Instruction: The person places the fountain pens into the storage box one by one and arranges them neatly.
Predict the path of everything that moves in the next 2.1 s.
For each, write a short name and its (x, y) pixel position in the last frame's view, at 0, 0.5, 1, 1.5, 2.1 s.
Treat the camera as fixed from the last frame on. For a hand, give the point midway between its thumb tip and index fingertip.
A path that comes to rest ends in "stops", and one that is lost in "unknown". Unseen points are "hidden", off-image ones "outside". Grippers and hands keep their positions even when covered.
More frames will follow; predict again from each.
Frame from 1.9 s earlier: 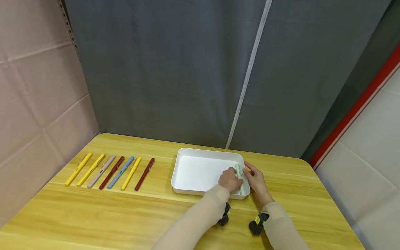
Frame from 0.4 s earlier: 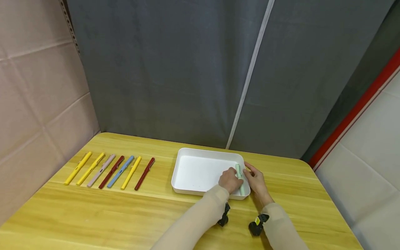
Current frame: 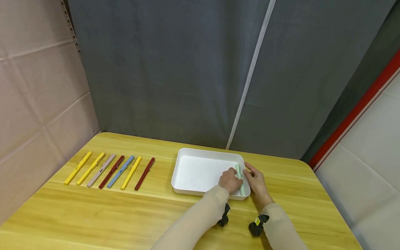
left hand: (239, 179) (239, 179) (239, 179) (234, 167) (184, 155)

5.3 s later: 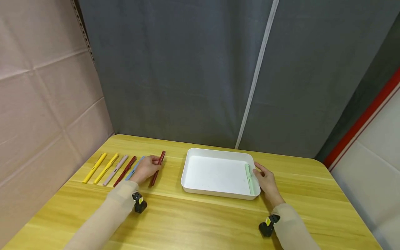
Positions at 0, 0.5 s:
dark red fountain pen: (158, 168) (164, 161)
left hand: (159, 164) (164, 156)

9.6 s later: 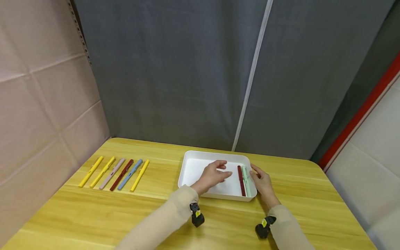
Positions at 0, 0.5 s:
left hand: (230, 169) (210, 163)

